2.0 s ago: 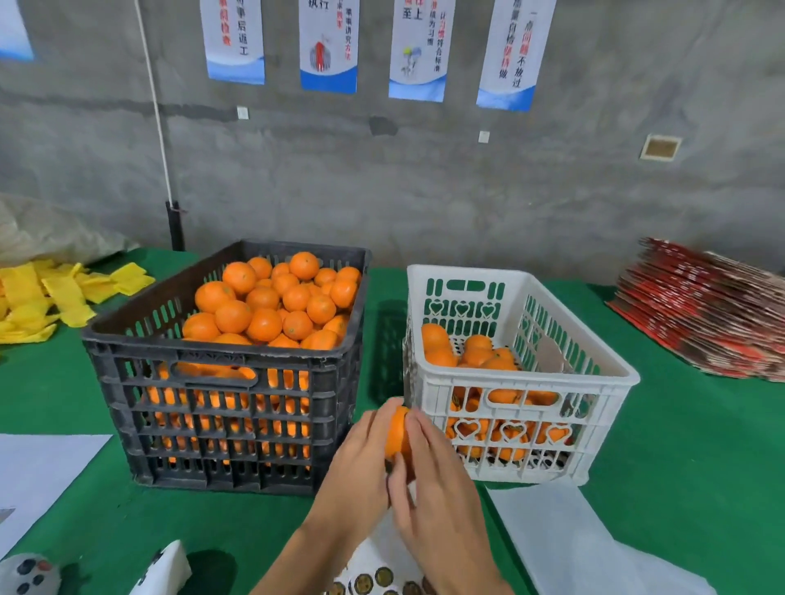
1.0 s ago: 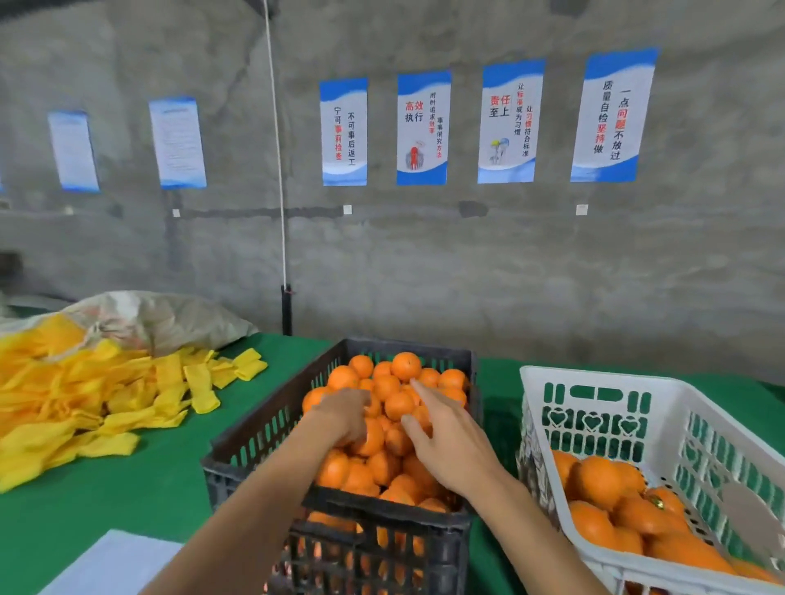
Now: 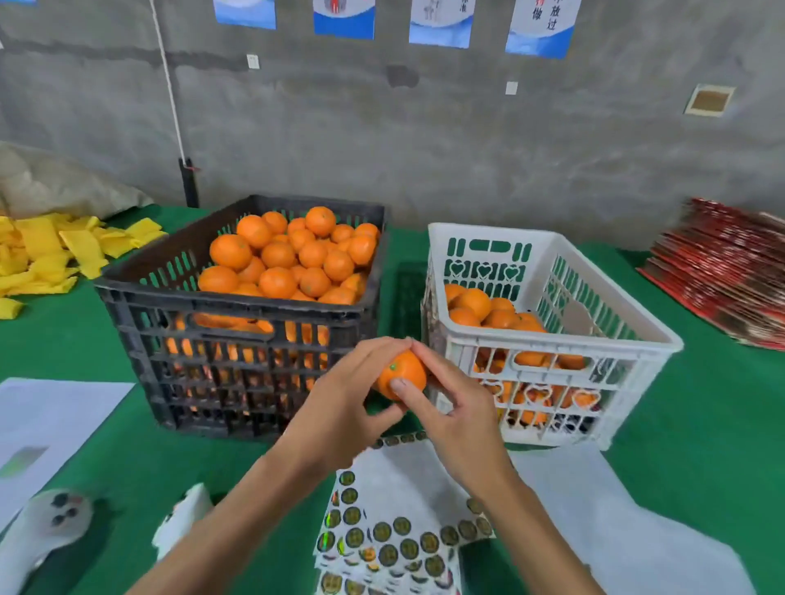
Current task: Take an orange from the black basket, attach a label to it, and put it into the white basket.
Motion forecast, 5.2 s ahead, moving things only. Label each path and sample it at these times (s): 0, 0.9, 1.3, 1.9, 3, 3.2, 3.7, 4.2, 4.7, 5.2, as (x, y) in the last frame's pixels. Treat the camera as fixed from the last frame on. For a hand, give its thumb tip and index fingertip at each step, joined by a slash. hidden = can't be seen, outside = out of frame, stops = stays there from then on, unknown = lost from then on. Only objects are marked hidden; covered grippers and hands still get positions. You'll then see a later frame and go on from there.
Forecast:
orange: (401, 374) (386, 448) (401, 437) (509, 293) (498, 307) stops
orange: hidden hidden hidden hidden (276, 281) (308, 229) (407, 360) (381, 448) stops
sheet of round stickers: (417, 497) (408, 501) (406, 502) (406, 502) (406, 502) (406, 502) (406, 502) (406, 502) (399, 494) (400, 501)
left hand: (406, 402)/(412, 342) (389, 473)/(390, 424) (411, 457)/(411, 409) (494, 299)/(519, 241) (259, 299)/(279, 273) (321, 241)/(318, 194) (407, 388)/(409, 328) (386, 467)/(389, 421) stops
right hand: (398, 382)/(408, 338) (397, 530)/(392, 513) (436, 429)/(431, 422) (501, 281)/(527, 264) (313, 241)/(327, 209) (314, 224)/(328, 199) (407, 373)/(419, 331) (373, 556)/(369, 519) (370, 532)/(366, 521) (372, 519)/(365, 520)

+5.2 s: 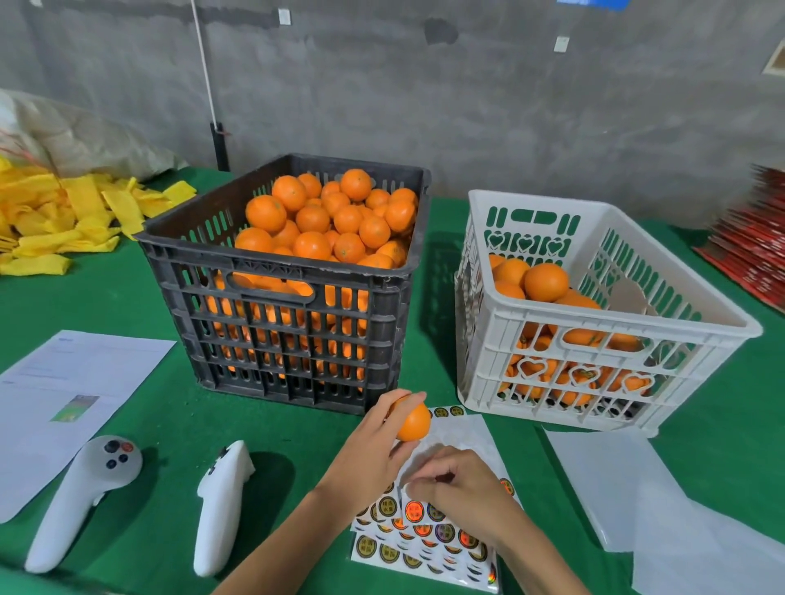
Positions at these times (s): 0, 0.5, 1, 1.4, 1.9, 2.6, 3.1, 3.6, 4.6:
orange: (411, 420) (433, 405) (542, 284) (543, 290) (545, 297) stops
orange: hidden hidden hidden hidden hidden (475, 267) (445, 412) (445, 410) (436, 415)
sheet of round stickers: (444, 472) (482, 439) (482, 439) (482, 439) (482, 439) (482, 439) (457, 481) (449, 473) (454, 466)
left hand: (415, 439)/(424, 397) (439, 427)/(443, 373) (530, 298)/(560, 245) (506, 238)/(508, 183) (336, 294)/(324, 295) (489, 300)/(477, 232) (462, 436)/(447, 386) (461, 430)/(443, 381) (456, 429)/(434, 387)
right hand: (406, 486)/(399, 486) (452, 394)/(448, 387) (524, 286)/(559, 258) (534, 238)/(577, 216) (384, 201)/(406, 183) (476, 250)/(478, 222) (457, 491)/(459, 447) (446, 519)/(444, 489) (447, 501)/(442, 481)

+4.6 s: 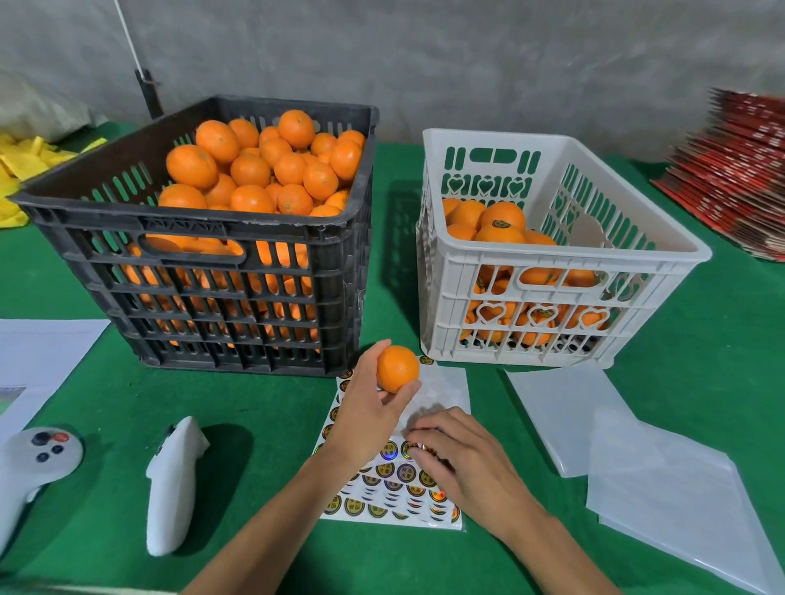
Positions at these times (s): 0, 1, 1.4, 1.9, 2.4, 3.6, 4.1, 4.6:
orange: (396, 369) (396, 369) (396, 369) (399, 372) (400, 374) (529, 206) (624, 204) (624, 204)
sheet of round stickers: (415, 417) (416, 417) (416, 417) (420, 422) (420, 423) (450, 388) stops
left hand: (418, 381)/(392, 341) (418, 381)/(393, 342) (419, 382)/(393, 342) (423, 387)/(398, 344) (424, 388)/(398, 344) (506, 256)/(517, 182) (265, 203)/(238, 190) (223, 249)/(200, 239)
right hand: (411, 451)/(405, 432) (423, 455)/(421, 435) (419, 467)/(419, 442) (414, 474)/(414, 448) (420, 461)/(414, 453) (502, 222)/(544, 196) (366, 178)/(376, 141) (307, 168)/(311, 148)

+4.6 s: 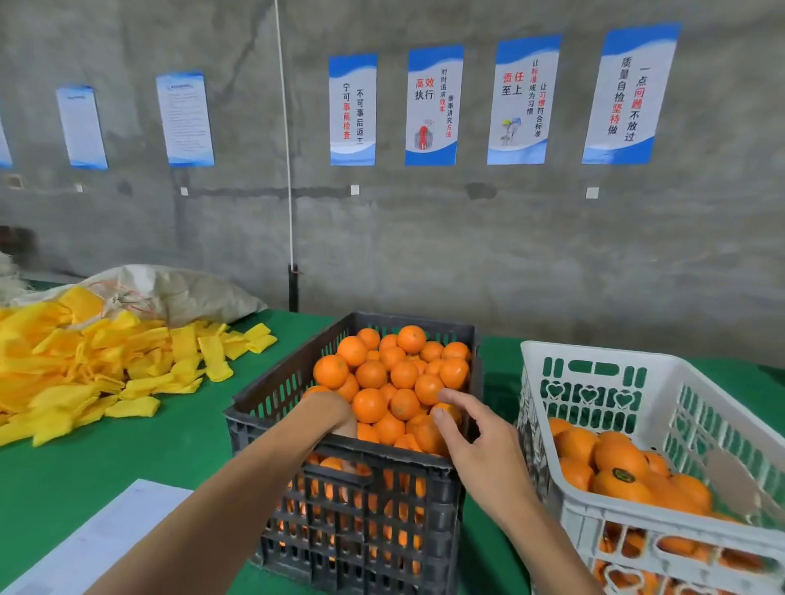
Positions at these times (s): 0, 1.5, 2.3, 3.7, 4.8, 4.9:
orange: hidden outside outside (723, 498) stops
orange: hidden hidden hidden hidden (552, 548) (562, 591)
left hand: (347, 458)/(328, 442) outside outside (347, 428)/(329, 410) outside/(563, 509) outside/(577, 556)
right hand: (435, 410)/(437, 389) outside outside (428, 422)/(434, 389) (576, 578)/(583, 515) outside/(594, 557)

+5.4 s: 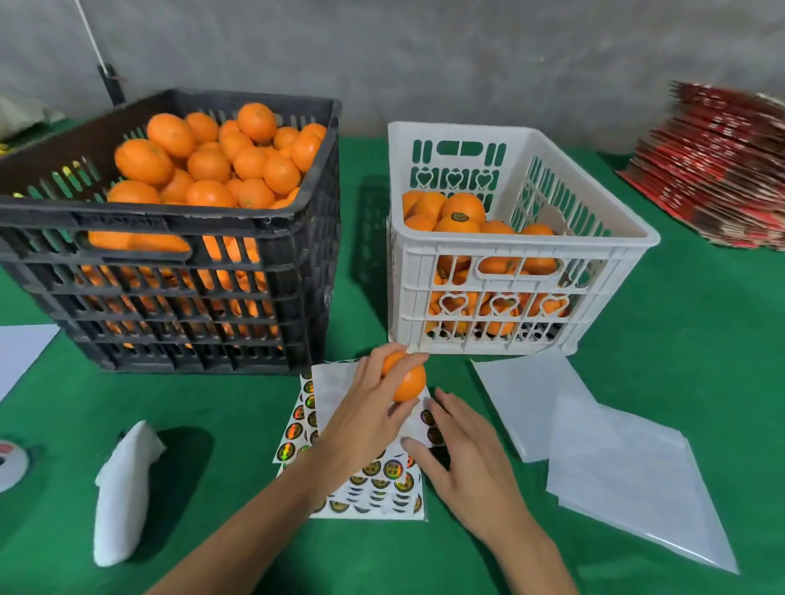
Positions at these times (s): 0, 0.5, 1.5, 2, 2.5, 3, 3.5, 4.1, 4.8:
orange: (404, 375) (394, 375) (466, 202) (530, 226) stops
orange: hidden hidden hidden hidden hidden hidden (186, 182) (389, 288) (380, 378)
left hand: (415, 400)/(427, 357) (411, 391)/(405, 344) (462, 220)/(454, 141) (220, 170)/(208, 171) (137, 238)/(125, 230) (174, 250)/(169, 240) (188, 203)/(210, 158) (385, 323)/(393, 249) (396, 398)/(377, 346)
right hand: (408, 438)/(424, 395) (421, 416)/(422, 406) (458, 191)/(498, 155) (270, 170)/(284, 146) (257, 177)/(255, 174) (254, 175)/(250, 177) (254, 170)/(251, 170) (376, 300)/(405, 255) (415, 442)/(435, 433)

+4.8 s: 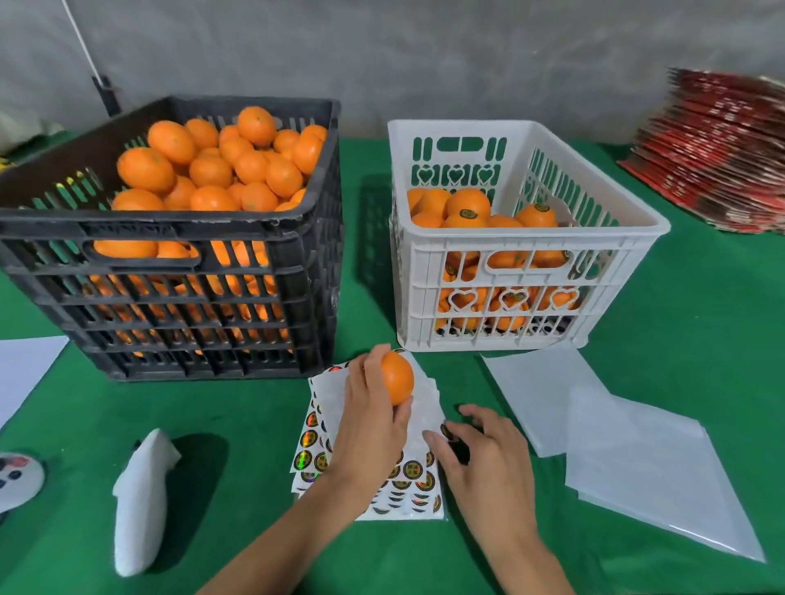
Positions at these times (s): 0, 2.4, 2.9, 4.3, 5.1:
orange: hidden hidden (287, 153) (358, 369) (354, 367)
sheet of round stickers: (378, 411) (378, 411) (378, 411) (369, 426) (367, 427)
left hand: (409, 397)/(388, 346) (167, 265)/(149, 269) (314, 194)/(269, 143) (378, 388)/(354, 341) (379, 384)/(352, 338)
right hand: (430, 440)/(450, 430) (243, 174)/(232, 155) (286, 162)/(308, 100) (378, 483)/(373, 453) (380, 481)/(374, 457)

